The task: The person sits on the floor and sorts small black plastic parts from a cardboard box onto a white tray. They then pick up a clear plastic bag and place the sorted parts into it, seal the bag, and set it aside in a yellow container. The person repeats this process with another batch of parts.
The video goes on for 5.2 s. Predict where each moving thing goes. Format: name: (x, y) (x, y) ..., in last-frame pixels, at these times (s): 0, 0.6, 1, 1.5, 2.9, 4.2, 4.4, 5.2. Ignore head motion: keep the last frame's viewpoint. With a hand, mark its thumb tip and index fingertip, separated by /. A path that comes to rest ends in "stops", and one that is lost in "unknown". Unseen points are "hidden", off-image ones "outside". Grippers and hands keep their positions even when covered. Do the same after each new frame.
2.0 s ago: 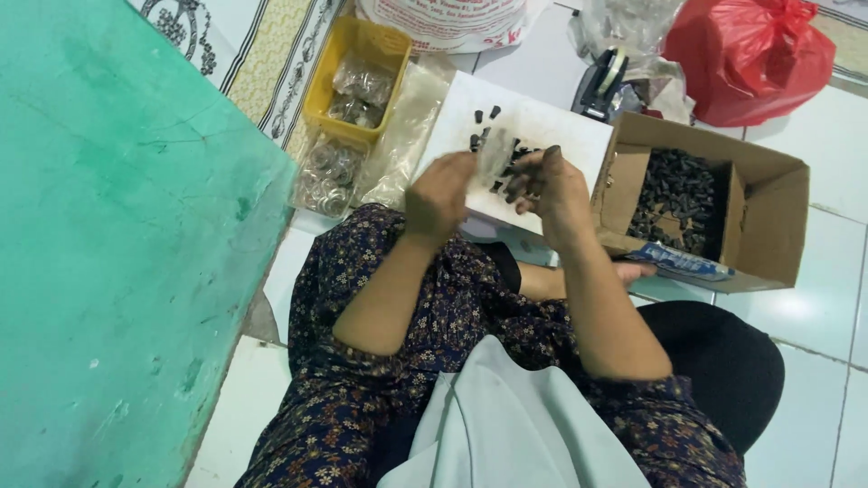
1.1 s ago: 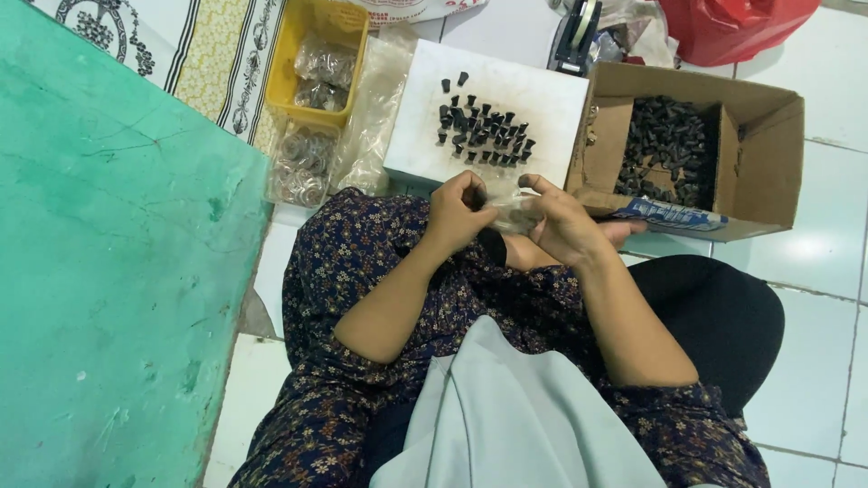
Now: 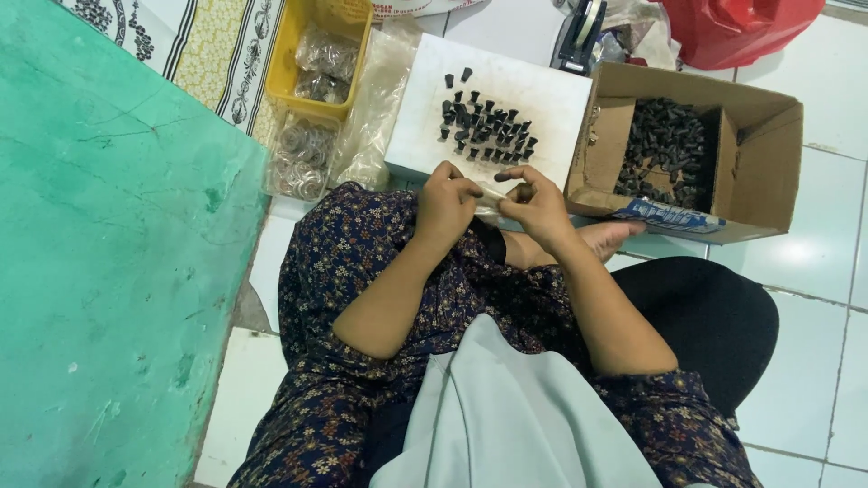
small clear plastic bag: (491, 194) (481, 169) (487, 165) (487, 162) (474, 150) (469, 135) stops
batch of small black plastic parts: (487, 129) (487, 129) (486, 122) (490, 118) (476, 121) (474, 115) (487, 129) (477, 122)
left hand: (465, 193)/(475, 195) (458, 175)/(463, 156) (479, 171)/(475, 153) (481, 172)/(473, 150) (454, 157)/(455, 132) (471, 145)/(468, 113) (452, 152)/(447, 123) (457, 154)/(451, 125)
right hand: (500, 205)/(498, 178) (506, 169)/(526, 128) (515, 154)/(517, 128) (520, 138)/(526, 117) (497, 148)/(496, 127) (488, 134)/(480, 111) (526, 112)/(525, 91) (490, 145)/(476, 119)

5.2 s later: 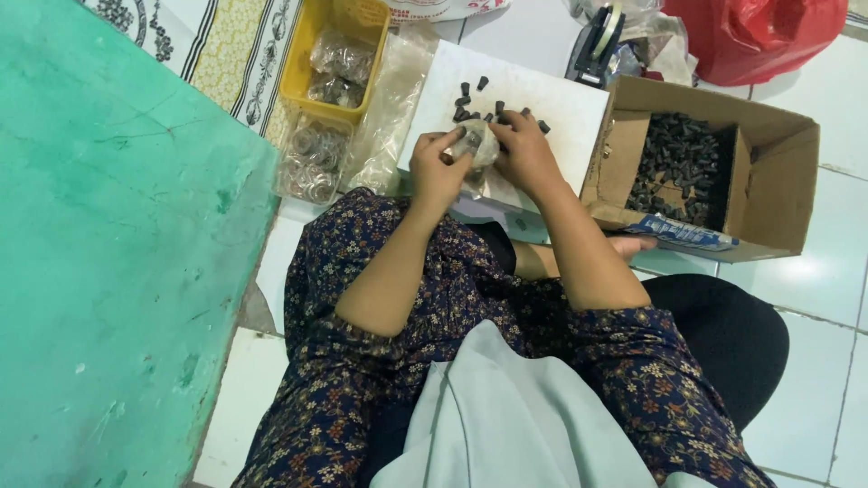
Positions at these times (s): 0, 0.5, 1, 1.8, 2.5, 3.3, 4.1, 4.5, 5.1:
small clear plastic bag: (477, 146) (499, 139) (484, 142) (446, 153) (494, 141) (455, 135) (494, 124) (491, 122) (460, 140)
batch of small black plastic parts: (488, 129) (497, 127) (491, 135) (453, 151) (488, 157) (449, 151) (492, 133) (491, 138) (462, 147)
left hand: (468, 161)/(462, 132) (485, 148)/(487, 121) (486, 149)/(487, 114) (428, 138)/(424, 126) (483, 113)/(481, 101) (440, 111)/(434, 91) (481, 111)/(482, 102) (483, 120)/(472, 95) (449, 115)/(437, 87)
right hand: (499, 153)/(487, 126) (526, 129)/(530, 106) (501, 143)/(485, 126) (474, 129)/(439, 98) (506, 108)/(509, 94) (469, 103)/(459, 86) (513, 153)/(512, 133) (513, 135)/(511, 114) (460, 127)/(451, 91)

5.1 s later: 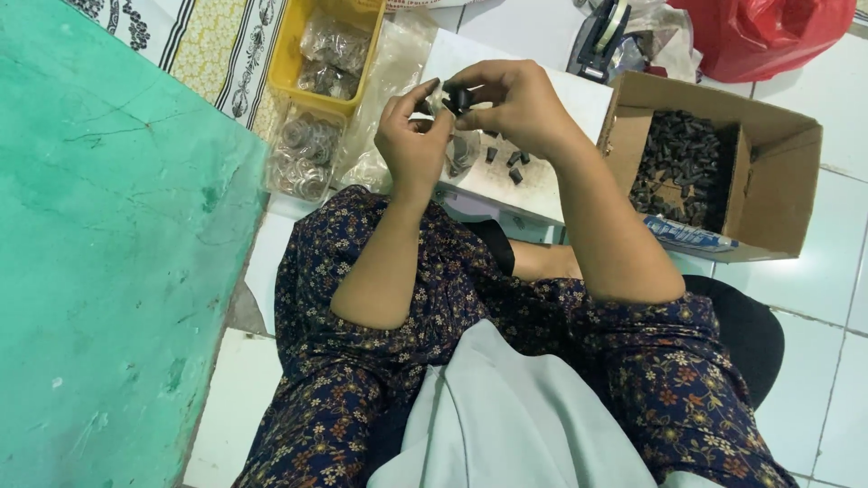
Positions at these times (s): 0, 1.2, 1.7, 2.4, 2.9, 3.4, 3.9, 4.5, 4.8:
small clear plastic bag: (456, 138) (447, 125) (437, 118) (474, 120) (465, 123) (476, 120) (510, 133) (477, 135) (485, 133)
batch of small black plastic parts: (458, 146) (442, 150) (429, 153) (466, 149) (461, 144) (464, 146) (496, 146) (471, 165) (473, 162)
left hand: (445, 111)/(433, 81) (431, 103)/(425, 107) (416, 93)/(419, 93) (464, 111)/(451, 89) (464, 103)/(457, 77) (461, 101)/(460, 83) (498, 113)/(504, 87) (460, 89)/(456, 96) (475, 89)/(469, 101)
right hand: (457, 125)/(447, 87) (498, 64)/(503, 62) (465, 122)/(464, 117) (510, 154)/(504, 137) (482, 104)/(478, 91) (503, 116)/(502, 89) (514, 149)/(510, 131) (501, 153)/(493, 144) (522, 126)/(521, 118)

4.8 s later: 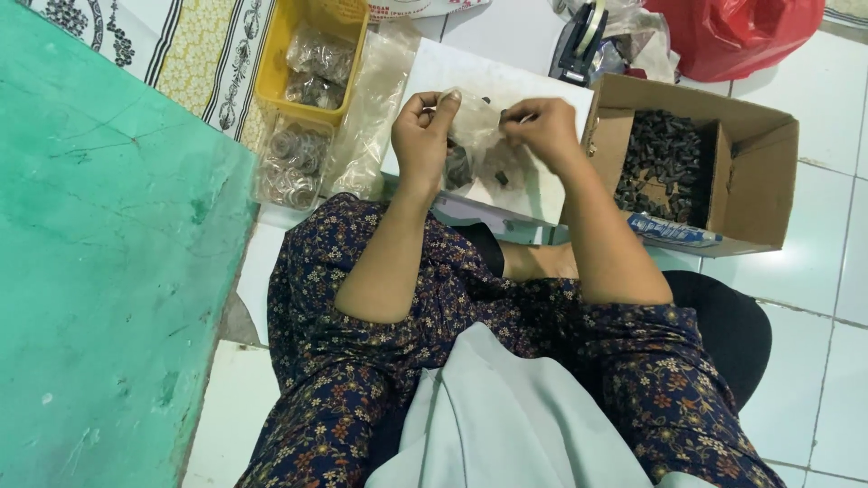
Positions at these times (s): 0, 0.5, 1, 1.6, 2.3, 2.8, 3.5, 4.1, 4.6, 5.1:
small clear plastic bag: (468, 137) (464, 139) (463, 134) (478, 141) (470, 146) (474, 143) (480, 141) (508, 154) (513, 154) (514, 177)
batch of small black plastic parts: (457, 165) (459, 164) (457, 166) (473, 161) (470, 165) (469, 164) (470, 164) (490, 176) (497, 176) (506, 204)
left hand: (456, 94)/(451, 106) (458, 99)/(459, 98) (441, 111)/(438, 92) (459, 108)/(454, 87) (468, 111)/(467, 88) (452, 96)/(456, 88) (464, 100)/(464, 90) (485, 148)/(490, 132) (482, 141)/(498, 151) (514, 148)/(502, 132)
right hand: (505, 129)/(503, 122) (480, 117)/(467, 91) (493, 132)/(487, 125) (496, 178)/(493, 168) (479, 113)/(480, 101) (526, 104)/(522, 89) (481, 120)/(497, 84) (546, 140)/(539, 153) (532, 159)/(553, 146) (547, 144)/(560, 129)

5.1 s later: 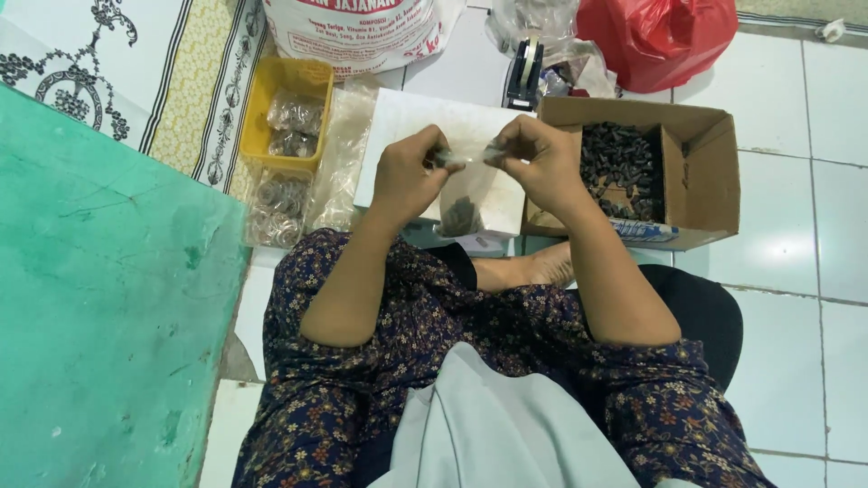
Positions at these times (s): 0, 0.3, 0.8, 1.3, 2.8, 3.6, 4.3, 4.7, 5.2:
small clear plastic bag: (464, 192) (458, 183) (458, 173) (454, 173) (462, 180) (452, 183) stops
batch of small black plastic parts: (461, 217) (454, 212) (459, 208) (456, 202) (463, 190) (455, 195) stops
left hand: (460, 168)/(446, 155) (465, 166)/(446, 165) (453, 137)/(449, 130) (429, 139)/(443, 132) (474, 175)/(446, 139) (453, 161)/(433, 129) (427, 168)/(433, 159) (443, 174)/(436, 162) (446, 166)/(440, 155)
right hand: (489, 160)/(496, 146) (480, 155)/(488, 121) (472, 137)/(480, 121) (480, 126)/(477, 119) (455, 152)/(456, 146) (456, 160)/(456, 146) (468, 163)/(460, 156) (465, 169)/(458, 164) (534, 88)/(537, 88)

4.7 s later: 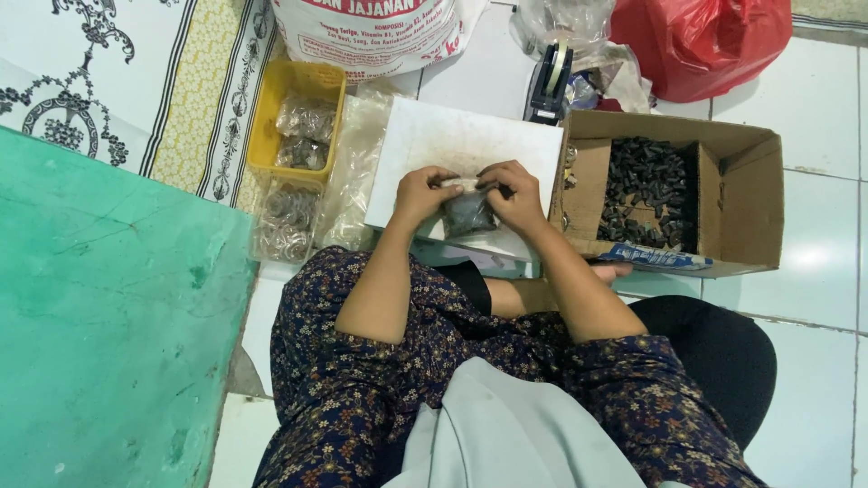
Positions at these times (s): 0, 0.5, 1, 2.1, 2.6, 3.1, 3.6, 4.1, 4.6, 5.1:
piece of clear tape: hidden hidden hidden hidden hidden (567, 108) (467, 180) (473, 186) stops
right hand: (487, 187)/(479, 182) (563, 94)/(565, 94) (552, 97)/(578, 89) (560, 112)/(570, 110) (560, 116)/(571, 111) (576, 99)/(582, 103) (470, 189)/(473, 186) (471, 190)/(476, 189) stops

